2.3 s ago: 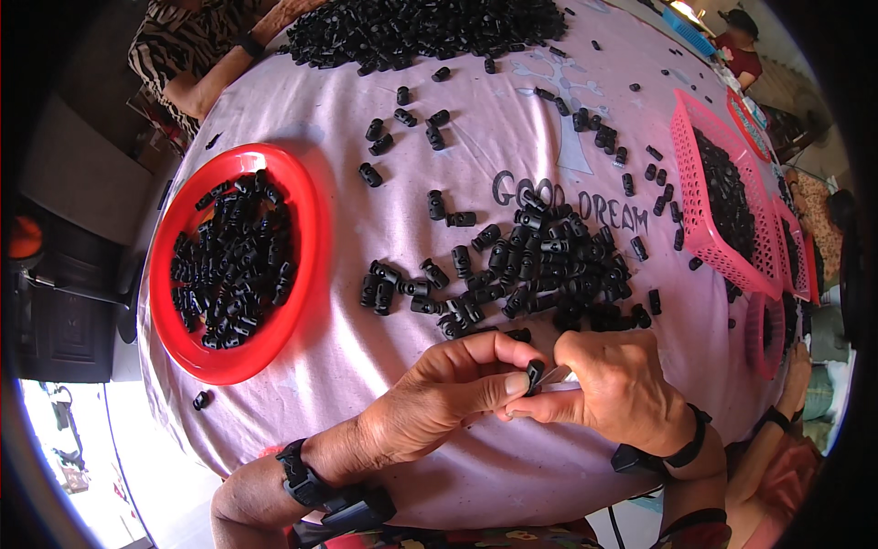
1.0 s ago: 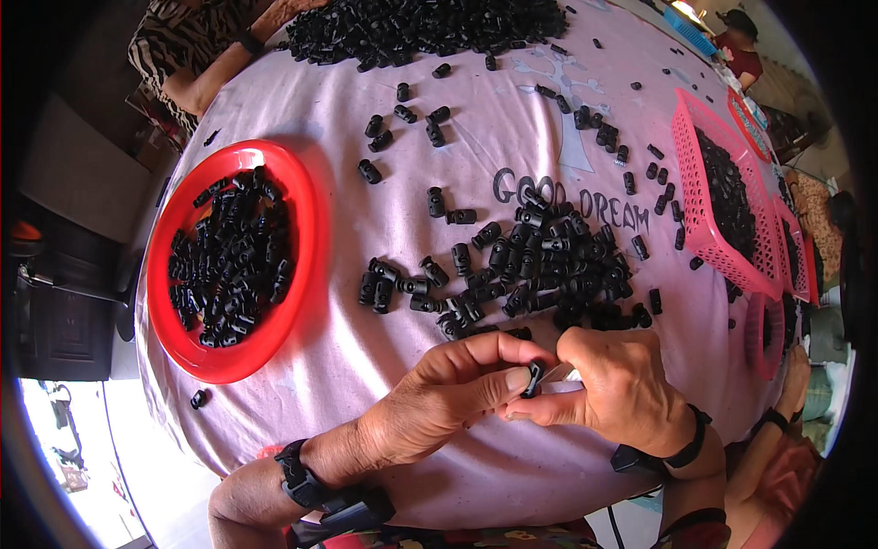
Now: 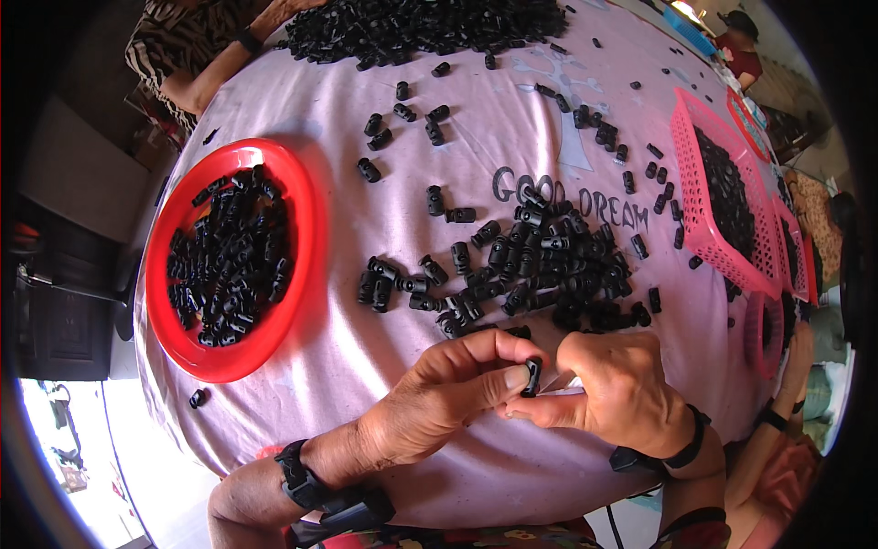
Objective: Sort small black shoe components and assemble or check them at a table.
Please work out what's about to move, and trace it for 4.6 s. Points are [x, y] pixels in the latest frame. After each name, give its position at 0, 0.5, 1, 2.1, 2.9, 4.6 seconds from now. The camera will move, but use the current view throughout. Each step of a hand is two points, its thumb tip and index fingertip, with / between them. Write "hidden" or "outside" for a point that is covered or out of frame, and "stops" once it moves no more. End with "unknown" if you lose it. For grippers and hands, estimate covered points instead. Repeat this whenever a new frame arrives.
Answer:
small blade with white handle: [564, 380] [561, 373] [604, 383] [597, 373] [570, 371] [561, 373]
right hand: [514, 414]/[578, 378] [514, 415]/[580, 375] [557, 379]/[556, 357] [553, 389]/[549, 352] [512, 425]/[575, 365] [515, 412]/[579, 373]

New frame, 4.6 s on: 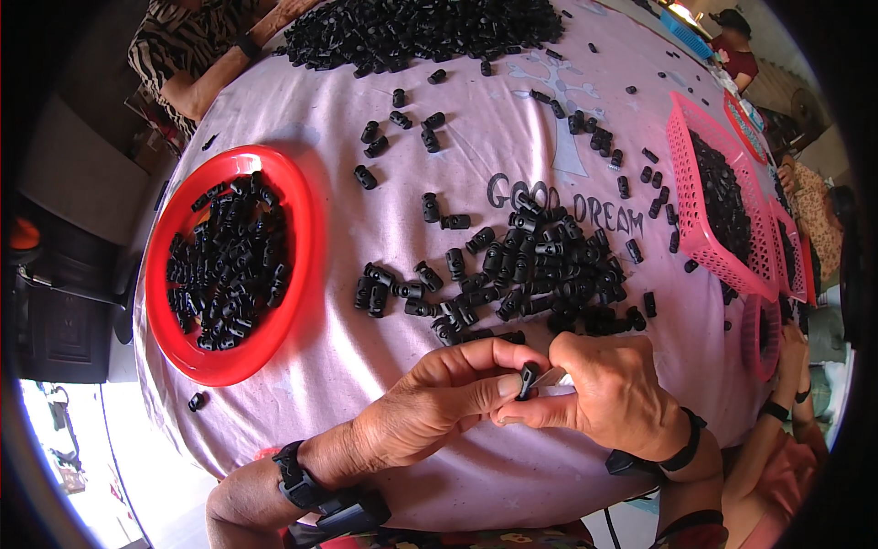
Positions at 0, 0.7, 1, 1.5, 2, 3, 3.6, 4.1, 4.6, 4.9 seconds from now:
small black plastic cord lock: [527, 380] [526, 380] [525, 378] [526, 379] [527, 381] [527, 380] [522, 376] [521, 361] [522, 372] [517, 365]
small blade with white handle: [556, 377] [554, 377] [554, 376] [556, 379] [559, 377] [554, 380] [589, 383] [584, 376] [587, 397] [569, 431]
left hand: [514, 386]/[539, 359] [512, 384]/[537, 360] [515, 380]/[540, 356] [513, 384]/[534, 359] [513, 385]/[535, 361] [516, 385]/[537, 357] [510, 371]/[530, 350] [500, 352]/[525, 337] [497, 352]/[526, 363] [500, 361]/[533, 343]
right hand: [509, 416]/[573, 377] [509, 418]/[574, 381] [504, 413]/[573, 380] [506, 418]/[566, 383] [506, 418]/[575, 380] [504, 420]/[576, 382] [521, 410]/[560, 369] [543, 384]/[545, 347] [532, 386]/[535, 350] [539, 385]/[535, 362]

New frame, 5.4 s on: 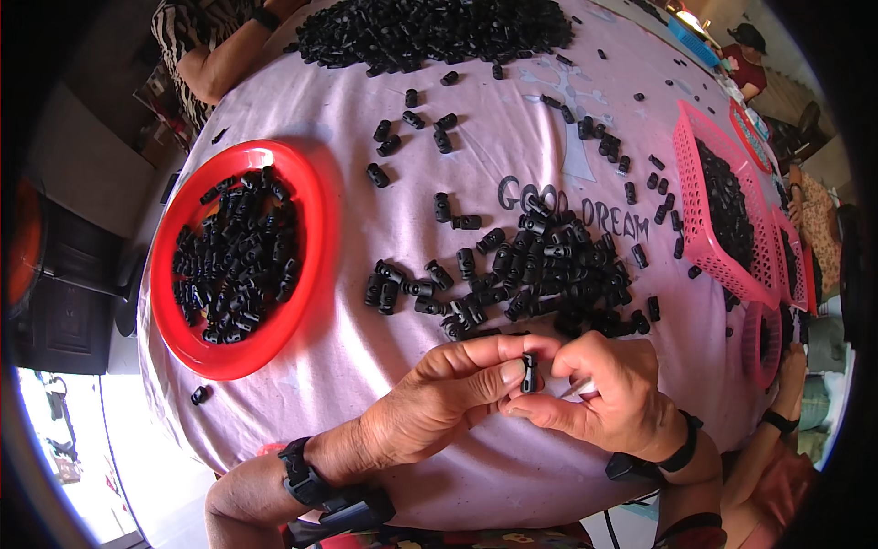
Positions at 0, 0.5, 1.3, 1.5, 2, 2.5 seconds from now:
small blade with white handle: [578, 388] [566, 374] stops
left hand: [518, 369]/[548, 343] [525, 377]/[551, 355] [526, 380]/[549, 360] stops
right hand: [517, 411]/[567, 376] [509, 422]/[576, 374] [509, 419]/[582, 383] stops

